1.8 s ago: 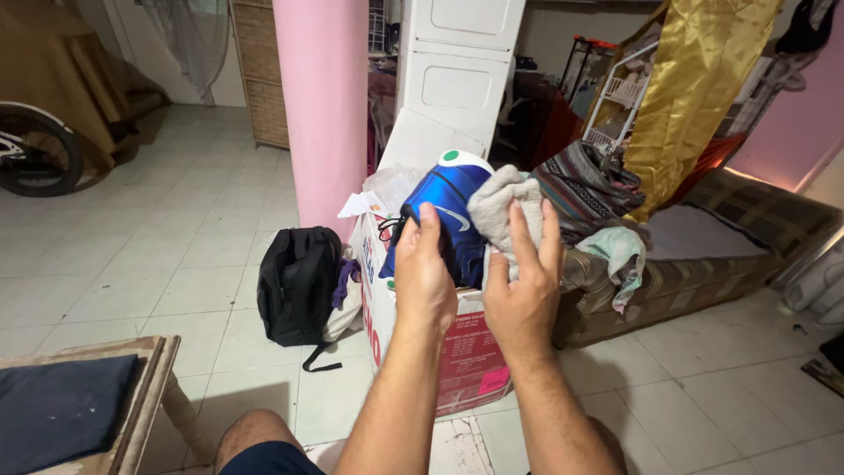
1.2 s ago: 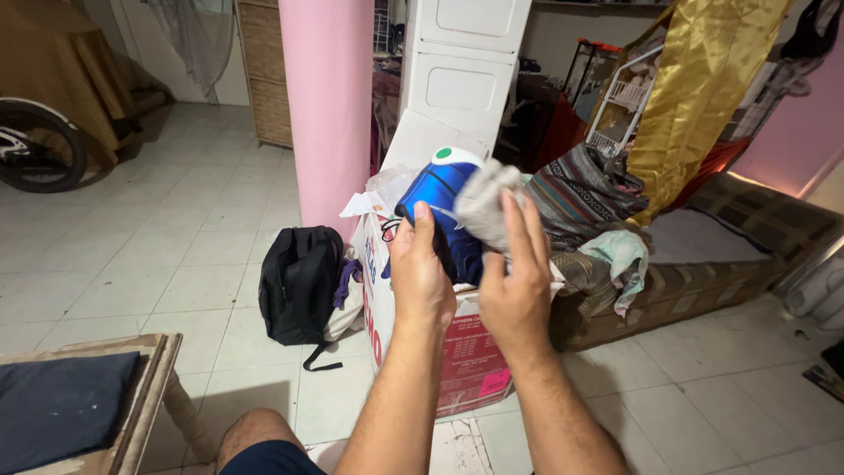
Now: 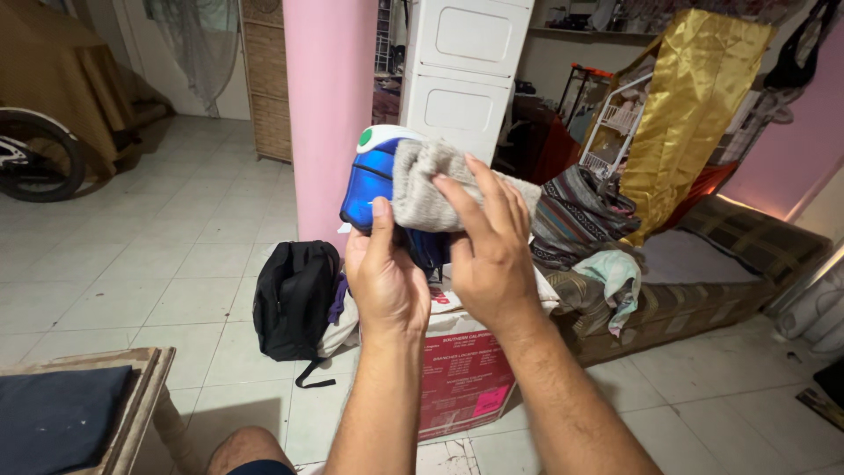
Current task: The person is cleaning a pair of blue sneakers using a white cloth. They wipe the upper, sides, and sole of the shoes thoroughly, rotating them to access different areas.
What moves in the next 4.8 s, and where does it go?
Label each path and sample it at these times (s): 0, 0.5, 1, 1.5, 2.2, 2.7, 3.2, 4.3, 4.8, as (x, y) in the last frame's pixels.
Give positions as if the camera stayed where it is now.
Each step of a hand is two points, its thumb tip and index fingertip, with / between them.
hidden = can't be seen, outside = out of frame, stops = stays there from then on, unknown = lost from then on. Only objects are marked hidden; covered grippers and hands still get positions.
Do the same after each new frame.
blue sneaker: (392, 191) (446, 145) (447, 150) (446, 149) (442, 151) (442, 198) (460, 213) (447, 218) (454, 218)
white cloth: (442, 187) (473, 158) (477, 152) (469, 160) (465, 171) (560, 221) (572, 245) (512, 220) (531, 218)
left hand: (377, 201)/(388, 180) (436, 134)/(448, 128) (429, 126)/(455, 120) (434, 124)/(446, 122) (416, 124)/(432, 124) (382, 152)/(399, 150) (434, 184)/(415, 198) (445, 219)/(442, 221) (440, 215)/(439, 217)
right hand: (470, 238)/(446, 182) (487, 215)/(478, 153) (507, 204)/(476, 142) (499, 213)/(463, 154) (495, 215)/(458, 166) (556, 230)/(585, 196) (540, 251)/(569, 224) (523, 253)/(518, 203) (538, 251)/(536, 203)

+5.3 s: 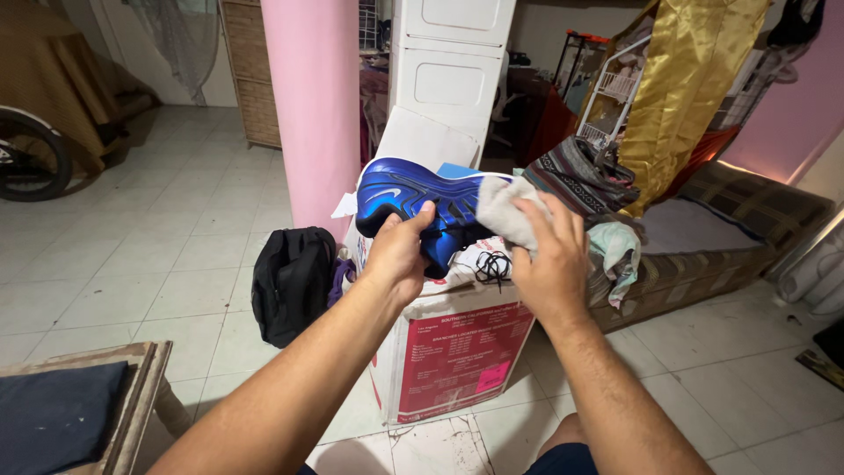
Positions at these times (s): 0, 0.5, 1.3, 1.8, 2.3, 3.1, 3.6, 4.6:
blue sneaker: (446, 206) (452, 217) (459, 220) (452, 222) (450, 221) (453, 241) (515, 255) (521, 233)
white cloth: (508, 211) (492, 233) (509, 246) (492, 238) (487, 241) (481, 255) (478, 260) (492, 198)
left hand: (429, 205)/(429, 207) (424, 204)/(435, 206) (453, 205)/(463, 211) (429, 206)/(444, 215) (436, 209)/(447, 218) (458, 215)/(468, 225) (470, 214)/(476, 223) (491, 204)/(484, 153)
right hand: (522, 245)/(518, 201) (479, 251)/(502, 217) (508, 250)/(521, 215) (502, 265)/(493, 223) (499, 270)/(488, 225) (501, 241)/(476, 195) (519, 257)/(493, 250) (535, 245)/(532, 230)

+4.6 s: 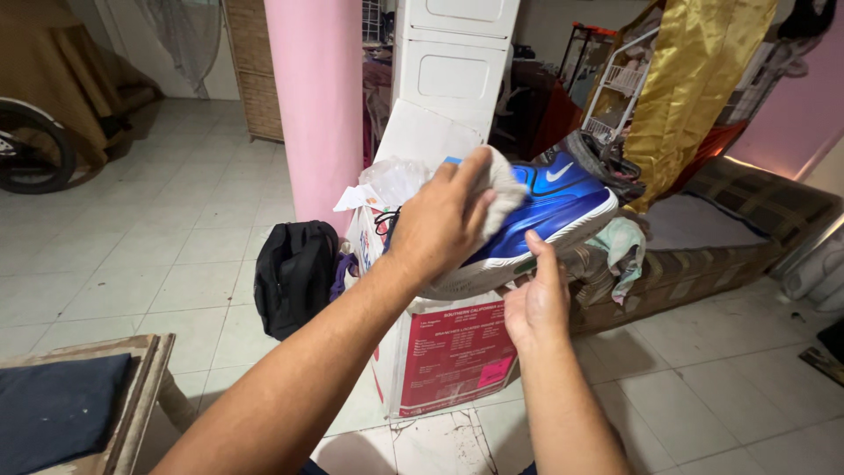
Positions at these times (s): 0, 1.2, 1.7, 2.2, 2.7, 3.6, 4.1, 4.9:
blue sneaker: (521, 227) (549, 224) (555, 221) (547, 230) (536, 221) (554, 209) (572, 194) (579, 192)
white cloth: (493, 191) (514, 223) (521, 225) (510, 234) (488, 222) (497, 198) (512, 189) (509, 172)
left hand: (492, 197)/(485, 147) (482, 248)/(532, 220) (517, 260)/(545, 229) (503, 270)/(531, 226) (477, 254)/(505, 214) (490, 229)/(514, 187) (500, 221)/(527, 170) (499, 190)/(510, 151)
right hand: (535, 239)/(532, 225) (562, 248)/(549, 237) (579, 233)/(562, 222) (569, 239)/(585, 230) (538, 237)/(612, 217) (558, 225)/(640, 216) (574, 218)/(655, 214) (591, 218)/(666, 215)

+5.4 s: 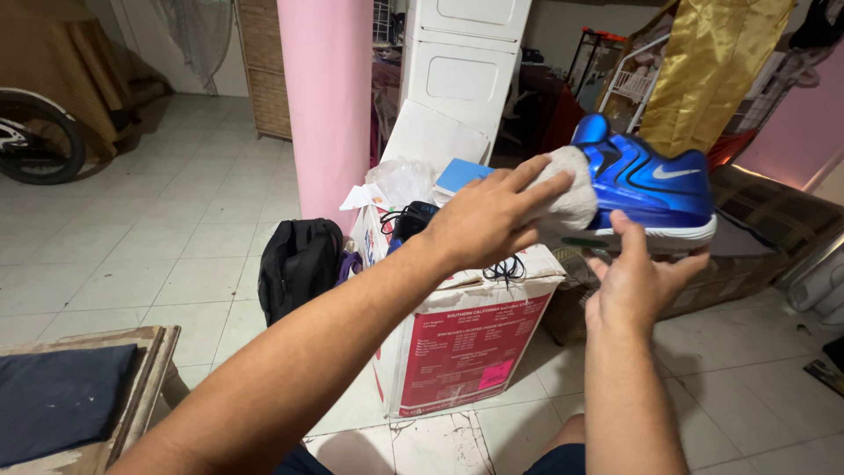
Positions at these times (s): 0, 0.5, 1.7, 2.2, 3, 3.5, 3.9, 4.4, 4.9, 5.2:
blue sneaker: (613, 195) (611, 197) (615, 198) (608, 202) (589, 208) (585, 208) (599, 207) (601, 204) (610, 206) (625, 203)
white cloth: (563, 190) (568, 179) (576, 180) (583, 174) (614, 184) (633, 186) (612, 180) (529, 177) (528, 181) (589, 194)
left hand: (534, 237)/(568, 177) (540, 222)/(565, 158) (552, 222)/(590, 184) (560, 205)/(593, 173) (567, 219)/(623, 192) (586, 227)/(646, 191) (565, 206)/(625, 186) (505, 206)/(538, 176) (502, 208)/(539, 178) (552, 234)/(600, 203)
right hand: (620, 221)/(693, 224) (613, 222)/(676, 226) (613, 225)/(676, 227) (599, 223)/(665, 225) (593, 228)/(656, 225) (598, 225)/(660, 217) (600, 230)/(666, 226) (615, 228)/(695, 242) (628, 232)/(710, 252) (633, 230)/(708, 247)

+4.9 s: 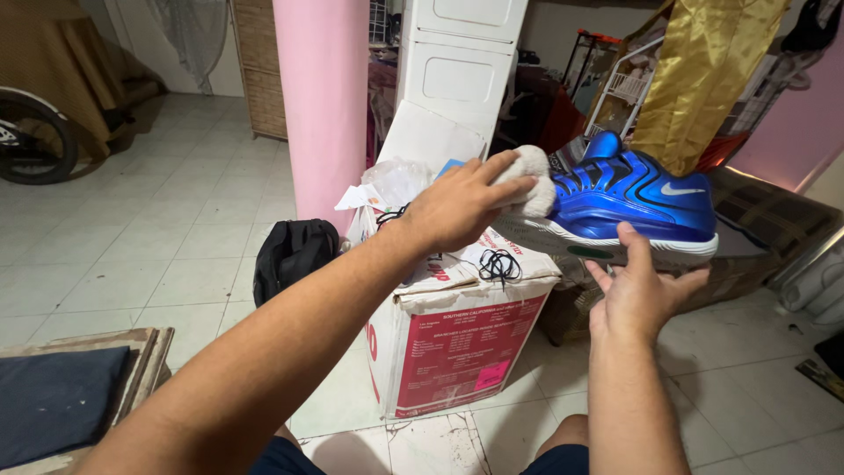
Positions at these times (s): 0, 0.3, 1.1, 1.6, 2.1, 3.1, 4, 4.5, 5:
blue sneaker: (607, 207) (621, 204) (603, 228) (576, 238) (552, 231) (540, 229) (562, 214) (558, 222) (560, 202)
white cloth: (526, 182) (587, 195) (567, 203) (526, 171) (493, 156) (484, 140) (572, 208) (565, 185) (615, 255)
left hand: (501, 209)/(537, 179) (550, 234)/(597, 204) (524, 242)/(576, 217) (536, 217)/(523, 157) (504, 185)/(480, 123) (500, 156)/(468, 110) (534, 239)/(586, 218) (523, 221)/(573, 189) (569, 282)/(620, 272)
right hand: (625, 232)/(705, 253) (630, 231)/(703, 248) (621, 250)/(639, 267) (614, 260)/(590, 257) (637, 269)/(587, 273) (551, 285)/(619, 234) (565, 269)/(628, 248) (563, 265)/(615, 251) (572, 268)/(637, 241)

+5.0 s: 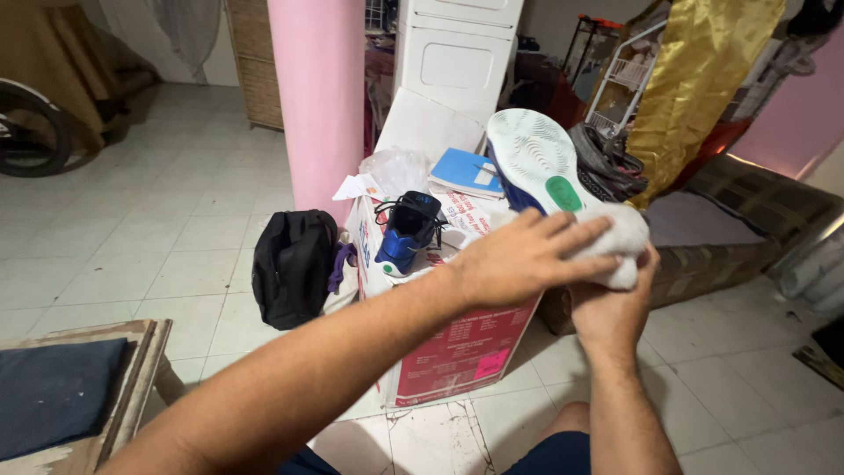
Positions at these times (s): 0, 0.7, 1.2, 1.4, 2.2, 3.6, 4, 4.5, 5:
blue sneaker: (554, 189) (561, 204) (551, 184) (557, 196) (545, 199) (548, 215) (551, 212) stops
white cloth: (611, 241) (557, 175) (603, 224) (579, 186) (586, 205) (535, 155) stops
left hand: (563, 270)/(616, 259) (508, 202)/(568, 177) (556, 258)/(611, 238) (535, 214)/(586, 193) (546, 245)/(594, 212) (511, 192)/(546, 154) (510, 197)/(542, 156) (520, 204)/(551, 157) (493, 199)/(545, 159)
right hand: (566, 256)/(631, 227) (553, 260)/(638, 233) (549, 252)/(636, 222) (552, 256)/(635, 229) (538, 259)/(620, 233) (539, 267)/(619, 237) (542, 268)/(620, 238) stops

